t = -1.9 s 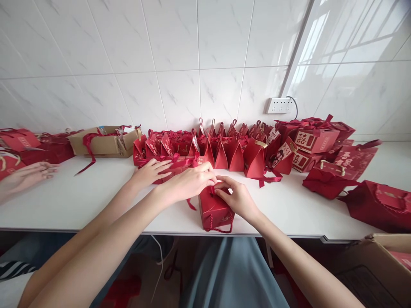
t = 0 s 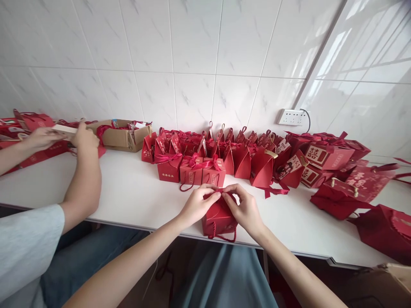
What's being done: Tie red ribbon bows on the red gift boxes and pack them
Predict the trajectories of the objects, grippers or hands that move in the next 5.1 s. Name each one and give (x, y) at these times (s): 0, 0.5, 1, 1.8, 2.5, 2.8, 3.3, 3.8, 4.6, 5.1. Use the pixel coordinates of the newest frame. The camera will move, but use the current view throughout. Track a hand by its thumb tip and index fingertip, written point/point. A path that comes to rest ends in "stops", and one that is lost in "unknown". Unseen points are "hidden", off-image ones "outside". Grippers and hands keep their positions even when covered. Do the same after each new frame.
left hand: (220, 194)/(222, 200) (219, 191)/(219, 201) (218, 192)/(221, 200) (214, 195)/(213, 205) (213, 199)/(209, 204) (216, 197)/(213, 204) (211, 198)/(205, 206) (212, 198)/(210, 199) (219, 184)/(220, 183) (204, 185)/(205, 185)
right hand: (224, 193)/(224, 194) (227, 193)/(224, 196) (224, 197)/(224, 201) (230, 198)/(230, 202) (243, 191)/(245, 203) (229, 197)/(244, 210) (232, 196)/(240, 209) (244, 192)/(243, 207) (233, 174)/(232, 178) (238, 184)/(239, 190)

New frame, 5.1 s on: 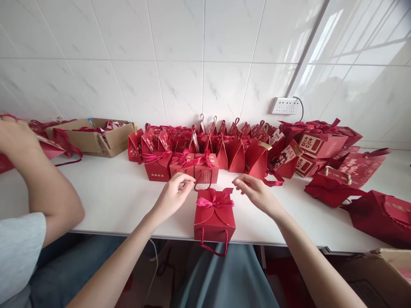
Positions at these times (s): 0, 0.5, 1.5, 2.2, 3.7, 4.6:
red gift box with satin ribbon bow and rope handles: (215, 216) (214, 217) (216, 233) (218, 233) (217, 239) (218, 240)
left hand: (195, 184)/(197, 183) (208, 202)/(203, 205) (208, 209)/(201, 217) (209, 215)/(205, 217) (206, 223)/(205, 219) (209, 222)/(205, 221)
right hand: (231, 180)/(233, 186) (226, 209)/(228, 210) (224, 214)/(235, 221) (222, 215)/(228, 216) (229, 223)/(229, 224) (225, 224)/(225, 226)

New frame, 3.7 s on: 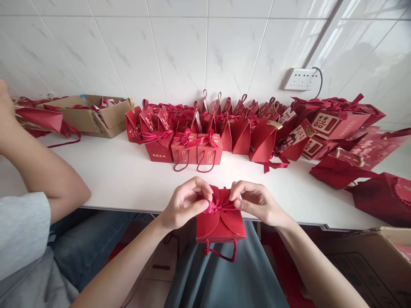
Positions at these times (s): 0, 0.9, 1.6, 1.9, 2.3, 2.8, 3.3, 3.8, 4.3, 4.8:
red gift box with satin ribbon bow and rope handles: (220, 216) (221, 217) (219, 217) (223, 215) (222, 212) (223, 214) (212, 249) (229, 282) (215, 219) (208, 197)
left hand: (209, 202)/(208, 198) (212, 200)/(208, 200) (211, 195)/(205, 199) (215, 194)/(213, 198) (214, 203)/(217, 203) (208, 204)/(205, 211) (207, 224)/(201, 201) outside/(206, 259) (201, 207)/(198, 176) (183, 173)/(184, 169)
right hand: (233, 201)/(232, 203) (228, 202)/(228, 204) (235, 214)/(229, 206) (235, 197)/(231, 200) (228, 200)/(225, 199) (231, 200)/(239, 205) (231, 217)/(235, 211) (254, 299)/(246, 254) (236, 225)/(221, 210) (235, 262)/(231, 266)

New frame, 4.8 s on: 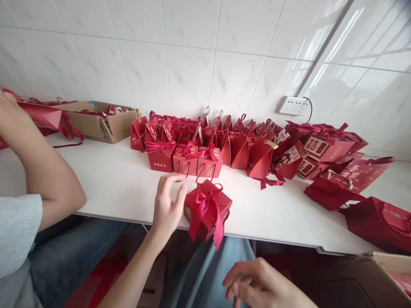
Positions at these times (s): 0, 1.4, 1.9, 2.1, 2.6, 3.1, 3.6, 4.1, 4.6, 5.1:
left hand: (185, 184)/(186, 180) (221, 244)/(228, 242) (199, 183)/(196, 185) (204, 186)/(202, 189) (205, 188)/(200, 188) (205, 189)/(204, 188) (200, 190)/(203, 186) (202, 197)/(204, 197) (210, 192)/(206, 201) (205, 185)/(201, 196)
right hand: (233, 283)/(228, 288) (228, 233)/(230, 247) (215, 213)/(214, 198) (212, 218)/(207, 209) (216, 217)/(209, 208) (215, 221)/(208, 209) (215, 223)/(209, 211) (214, 223)/(208, 209) (214, 223)/(209, 209) (216, 204)/(209, 195)

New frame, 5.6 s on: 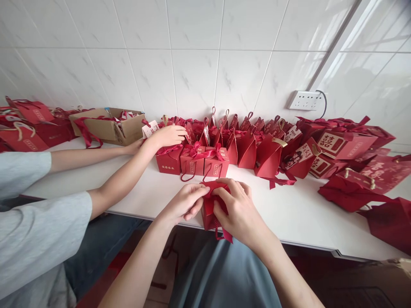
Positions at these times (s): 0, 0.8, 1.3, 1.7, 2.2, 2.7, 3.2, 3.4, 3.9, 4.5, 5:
left hand: (212, 187)/(206, 199) (211, 185)/(208, 197) (209, 185)/(207, 197) (212, 195)/(202, 200) (209, 192)/(197, 208) (206, 191)/(195, 204) (203, 194)/(194, 205) (204, 194)/(195, 206) (204, 195)/(193, 204) (202, 194)/(195, 207) (207, 193)/(195, 205)
right hand: (219, 199)/(211, 195) (217, 195)/(208, 193) (215, 198)/(212, 200) (241, 176)/(245, 195) (231, 182)/(240, 198) (231, 190)/(237, 200) (230, 194)/(240, 207) (233, 195)/(241, 206) (233, 190)/(243, 202) (234, 194)/(242, 208) (226, 225)/(227, 179)

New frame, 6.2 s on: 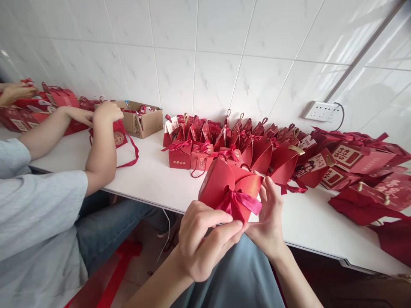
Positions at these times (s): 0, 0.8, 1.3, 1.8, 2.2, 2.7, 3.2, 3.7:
red gift box with satin ribbon bow and rope handles: (230, 193) (269, 211) (276, 210) (281, 186) (301, 185) (303, 188) (258, 188) (257, 190)
left hand: (237, 219)/(240, 221) (277, 249)/(297, 260) (251, 217)/(255, 224) (228, 188)/(225, 187) (265, 230)/(272, 195) (223, 191)/(226, 175) (235, 199)/(226, 197) (201, 174)/(202, 183)
right hand: (229, 213)/(267, 178) (260, 229)/(326, 199) (262, 232)/(335, 200) (281, 214)/(329, 172) (337, 206)/(287, 182) (298, 209)/(360, 178) (258, 209)/(293, 173) (256, 210)/(291, 176)

